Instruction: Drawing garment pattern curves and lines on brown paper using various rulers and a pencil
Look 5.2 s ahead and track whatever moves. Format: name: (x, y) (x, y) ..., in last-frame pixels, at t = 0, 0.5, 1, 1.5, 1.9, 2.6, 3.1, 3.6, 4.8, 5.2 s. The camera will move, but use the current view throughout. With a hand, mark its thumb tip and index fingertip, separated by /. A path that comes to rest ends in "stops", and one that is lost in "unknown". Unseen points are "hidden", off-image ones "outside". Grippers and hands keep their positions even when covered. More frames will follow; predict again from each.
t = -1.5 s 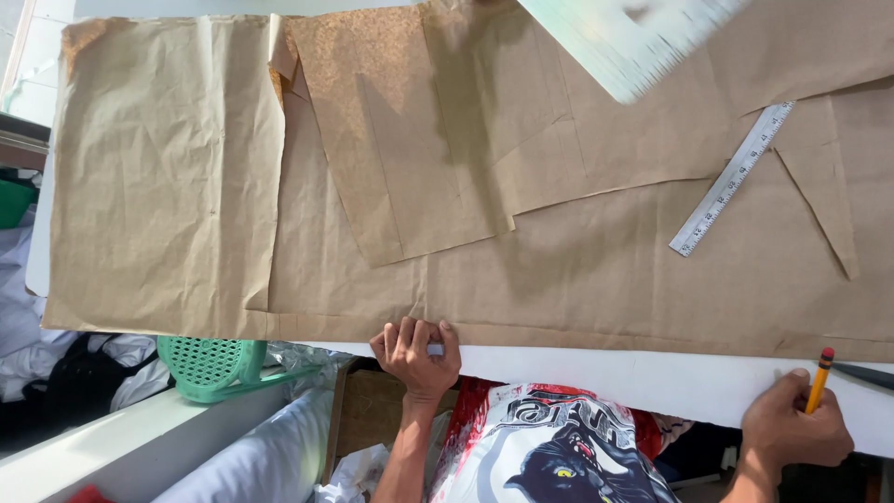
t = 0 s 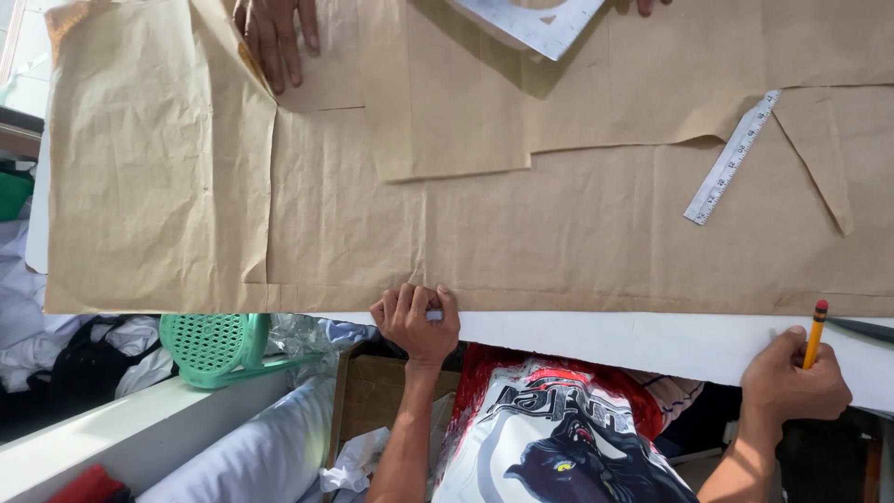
yellow pencil: (813, 340) (810, 341) (710, 229) (593, 93) (600, 97) stops
orange-red tailor's chalk: hidden hidden outside outside outside outside outside outside (431, 44) (431, 44)
right hand: (802, 335)/(790, 365) (802, 336)/(794, 357) (709, 246)/(716, 231) (597, 106)/(611, 78) (734, 276)/(739, 269) (801, 332)/(797, 327) outside (887, 324)/outside (839, 302)/(872, 299) (843, 297)/(868, 295)

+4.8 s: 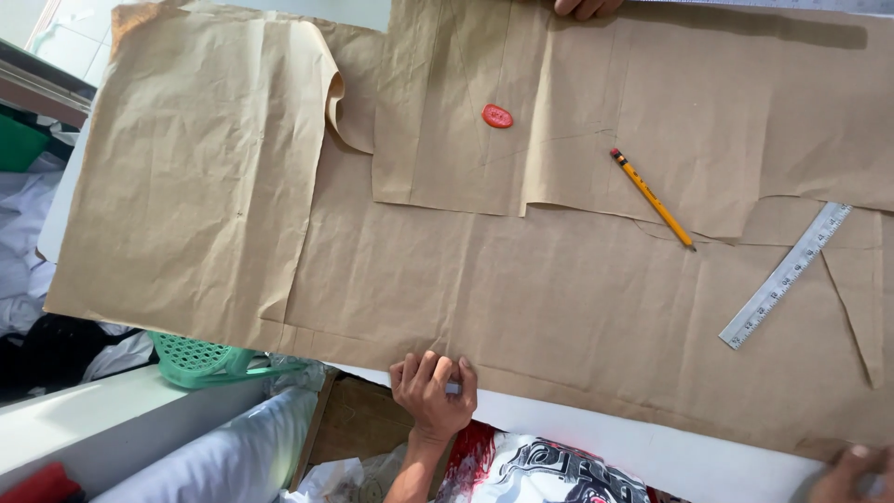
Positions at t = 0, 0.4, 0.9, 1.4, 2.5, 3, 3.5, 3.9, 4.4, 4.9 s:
right hand: (851, 440)/(886, 446) (857, 438)/(883, 442) (869, 474)/outside stops

